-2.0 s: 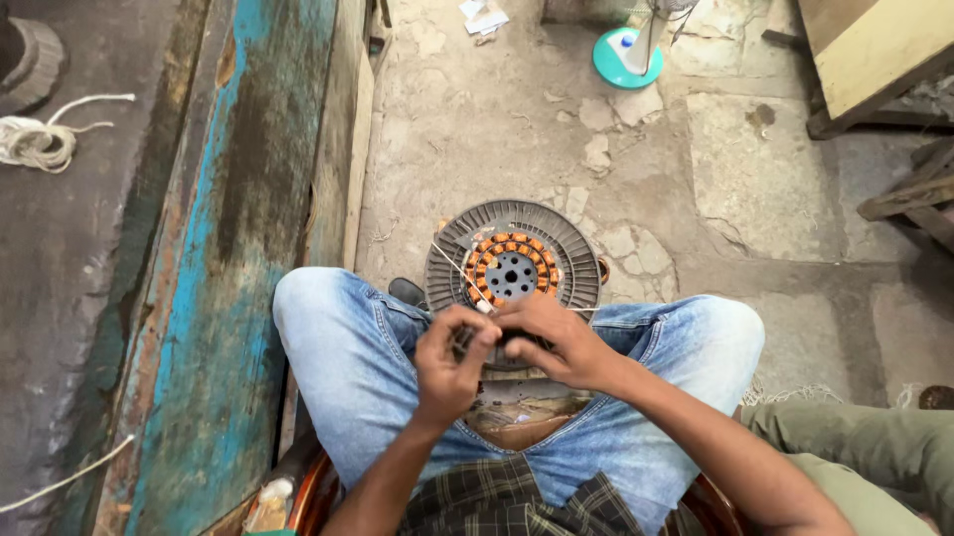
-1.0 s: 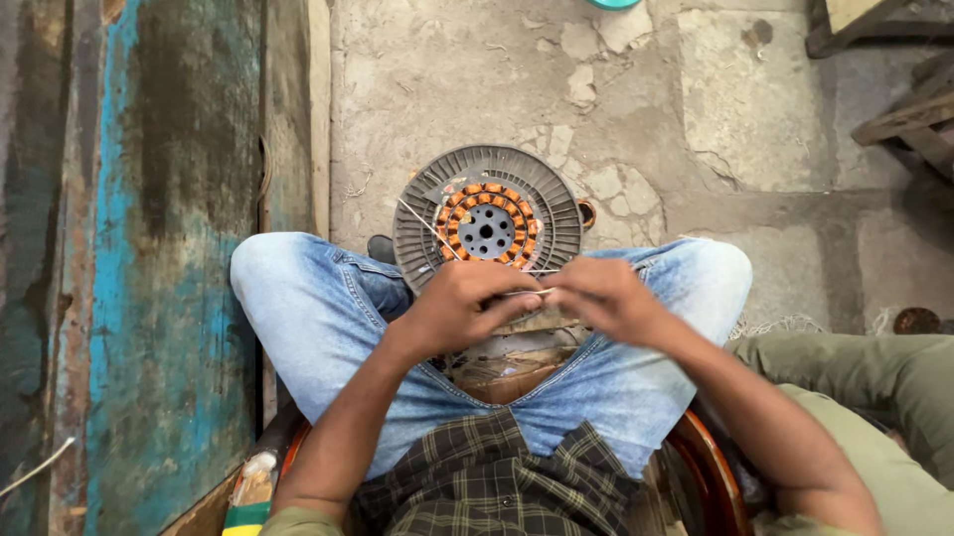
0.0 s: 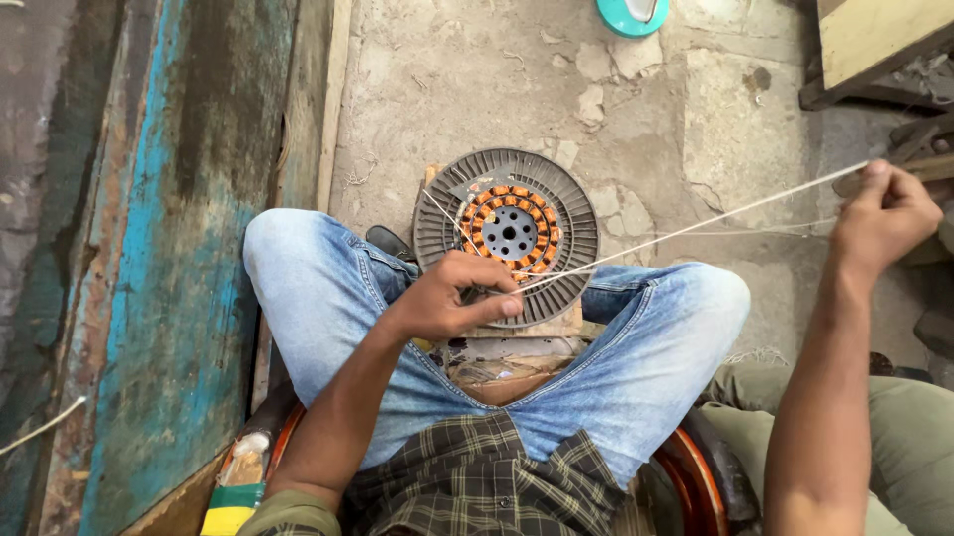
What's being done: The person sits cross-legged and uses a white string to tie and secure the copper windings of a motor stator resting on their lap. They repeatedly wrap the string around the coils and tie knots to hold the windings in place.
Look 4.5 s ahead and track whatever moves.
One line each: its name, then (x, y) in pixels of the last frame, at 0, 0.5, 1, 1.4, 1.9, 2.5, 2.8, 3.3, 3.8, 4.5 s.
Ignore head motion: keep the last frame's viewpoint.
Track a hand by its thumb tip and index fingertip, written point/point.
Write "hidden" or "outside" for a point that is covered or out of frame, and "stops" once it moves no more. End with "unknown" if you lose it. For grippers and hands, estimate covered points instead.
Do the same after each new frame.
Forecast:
white string: (641, 247) (557, 286) (558, 292) (619, 253) (555, 289) (538, 299) (593, 247) (569, 250) (524, 295) (530, 268)
left hand: (518, 309)/(515, 310) (527, 312)/(526, 308) (538, 323)/(538, 317) (523, 320)/(527, 312) (515, 319)/(516, 315) (511, 309)/(514, 310) (491, 291)/(501, 296) (487, 296)/(491, 300) (507, 305)/(514, 302) (524, 315)/(534, 314)
right hand: (860, 155)/(836, 163) (618, 278)/(616, 282) (577, 315)/(575, 258) (801, 172)/(796, 177) (686, 256)/(652, 271) (566, 311)/(566, 305) (822, 161)/(811, 178) (747, 188)/(720, 209) (550, 310)/(542, 293) (577, 255)/(582, 235)

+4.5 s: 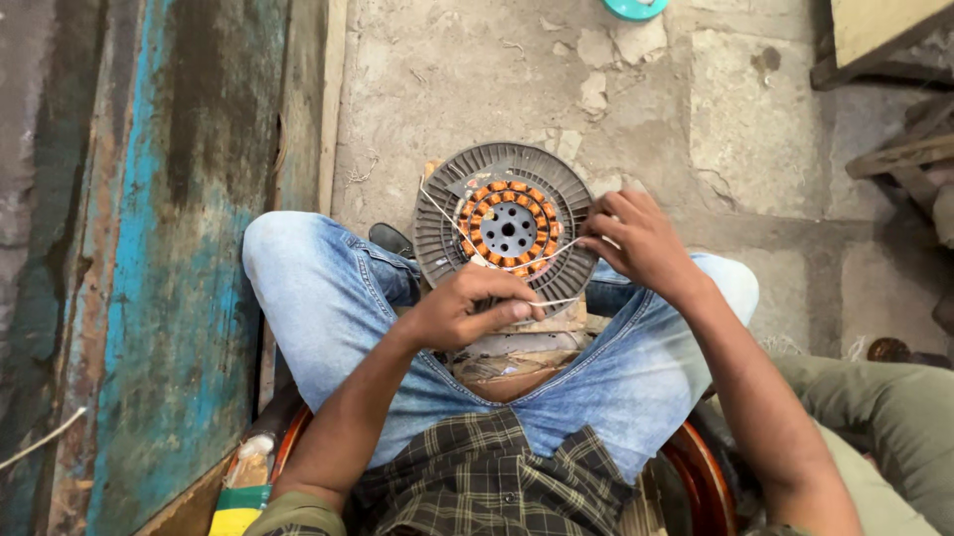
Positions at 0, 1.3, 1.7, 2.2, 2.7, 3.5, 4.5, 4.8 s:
white string: (529, 265) (484, 266) (482, 266) (478, 262) (461, 255) (480, 275) (487, 325) (477, 279)
left hand: (525, 313)/(535, 312) (532, 367)/(545, 370) (532, 357)/(543, 362) (537, 321)/(547, 325) (536, 315)/(543, 319) (529, 345)/(544, 336) (456, 182)/(455, 177) (458, 161)/(438, 169)
right hand: (577, 250)/(581, 229) (416, 195)/(395, 189) (417, 158)/(421, 152) (424, 151)/(425, 160) (413, 159)/(408, 163) (588, 353)/(567, 318) (503, 291)/(496, 298) (468, 305)/(478, 300)

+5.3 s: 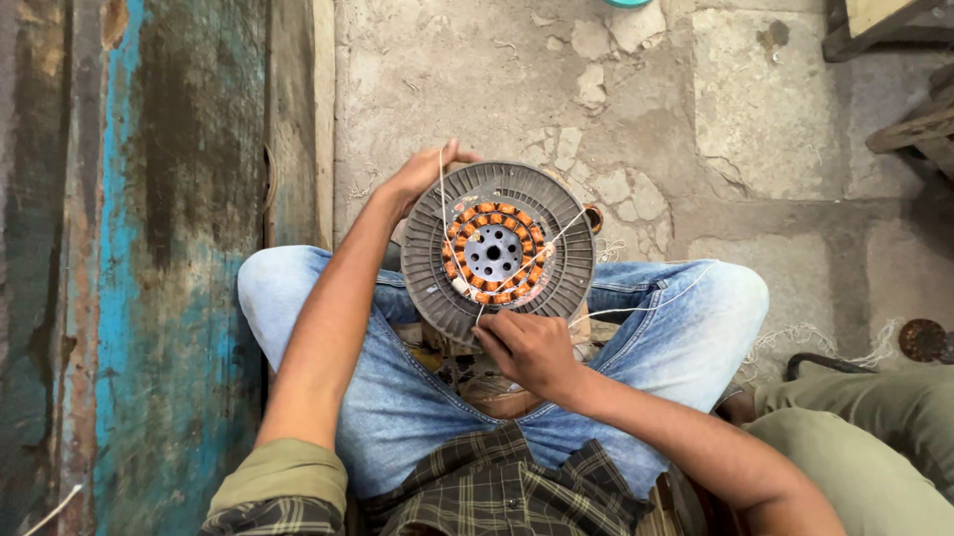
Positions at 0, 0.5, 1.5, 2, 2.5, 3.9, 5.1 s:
white string: (481, 308) (481, 308) (500, 243) (487, 245) (486, 299) (505, 300) (501, 317)
left hand: (478, 140)/(497, 168) (513, 93)/(537, 126) unknown
right hand: (477, 334)/(484, 329) (475, 331)/(483, 328) (513, 467)/(506, 458) (492, 306)/(502, 287) (493, 287)/(493, 282) (510, 326)/(510, 320) (505, 341)/(510, 332)

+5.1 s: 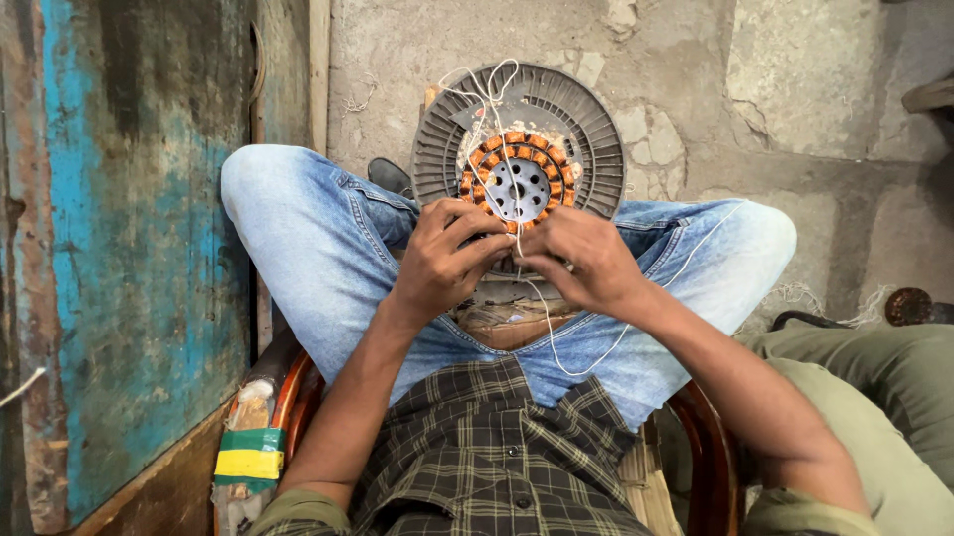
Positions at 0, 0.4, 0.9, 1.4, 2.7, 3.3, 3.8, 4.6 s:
white string: (519, 238) (515, 239) (520, 251) (507, 268) (527, 314) (532, 350) (532, 353) (520, 343)
right hand: (521, 264)/(529, 254) (522, 223)/(530, 217) (523, 233)/(547, 216) (506, 324)/(512, 319) (539, 443)/(549, 423) (513, 297)/(515, 287) (509, 321)/(511, 312) (515, 325)/(521, 313)

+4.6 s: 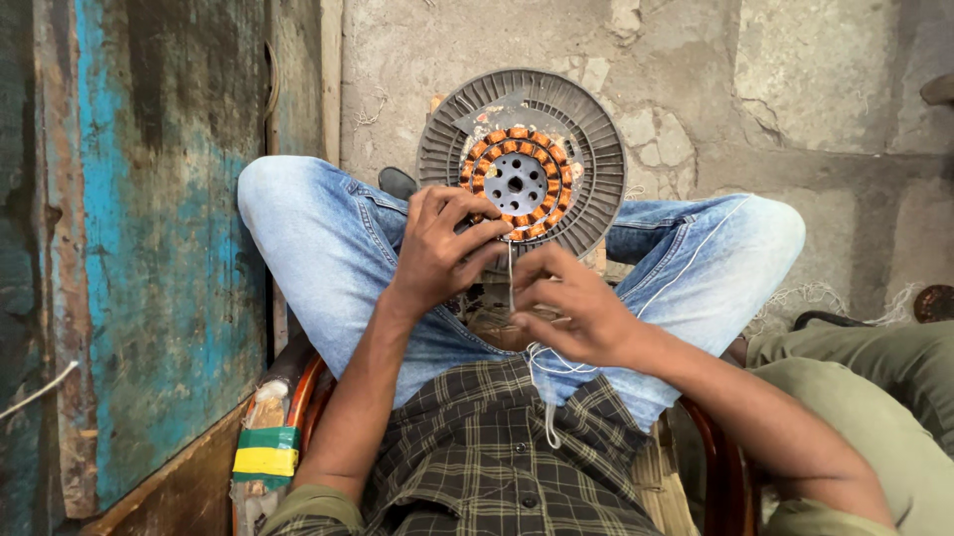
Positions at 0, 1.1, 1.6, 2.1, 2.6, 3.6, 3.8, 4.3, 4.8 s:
white string: (525, 339) (587, 228) (543, 294) (528, 384) (535, 273) (531, 294) (444, 192) (450, 189) (462, 200)
left hand: (508, 252)/(507, 230) (508, 267)/(532, 234) (497, 333)/(493, 321) (526, 433)/(526, 411) (413, 224)/(375, 165) (430, 271)/(460, 278) (245, 103)/(219, 78) (304, 118)/(334, 120) (353, 176)/(377, 180)
right hand: (518, 321)/(524, 309) (643, 217)/(640, 214) (611, 282)/(615, 267) (563, 383)/(568, 364) (587, 320)/(589, 307) (592, 309)/(594, 297) (630, 275)/(634, 265) (585, 253)/(585, 246) (581, 246)/(581, 241)

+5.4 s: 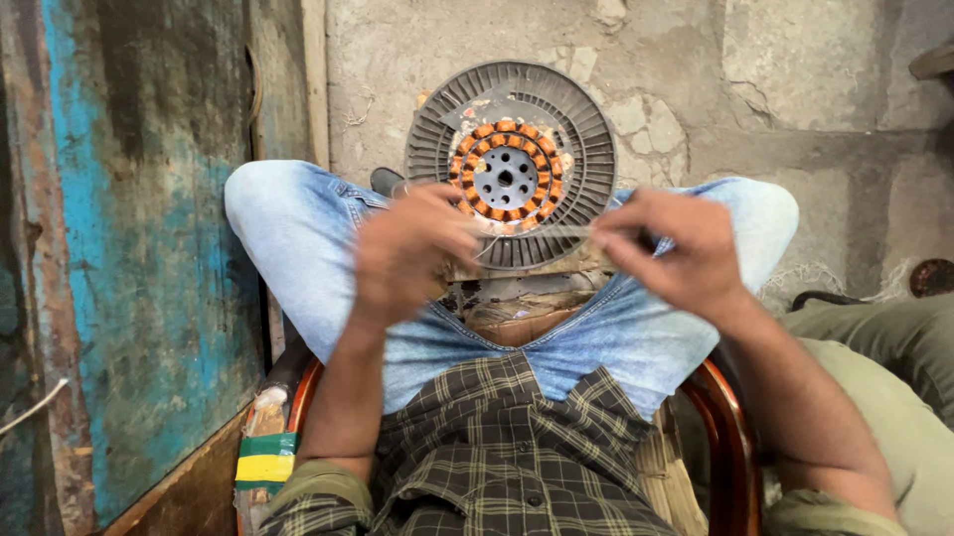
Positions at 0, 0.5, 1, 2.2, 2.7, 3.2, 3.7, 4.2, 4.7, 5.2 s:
white string: (529, 232) (558, 268) (479, 203) (419, 164) (432, 180) (518, 259) (509, 237) (459, 158) (462, 181) (512, 232)
left hand: (447, 230)/(468, 237) (546, 322)/(549, 256) (459, 233)/(441, 190) (385, 173)/(316, 121) (259, 164)/(273, 158) (531, 271)/(531, 234) (513, 255)/(503, 191) (323, 140)/(315, 135) (303, 140)/(338, 174) (432, 217)/(454, 225)
right hand: (600, 237)/(601, 228) (579, 272)/(579, 257) (582, 259)/(584, 247) (566, 227)/(569, 220) (581, 205)/(580, 191) (536, 271)/(537, 255) (542, 247)/(545, 234) (596, 183)/(592, 175) (584, 215)/(587, 209) (562, 245)/(565, 233)

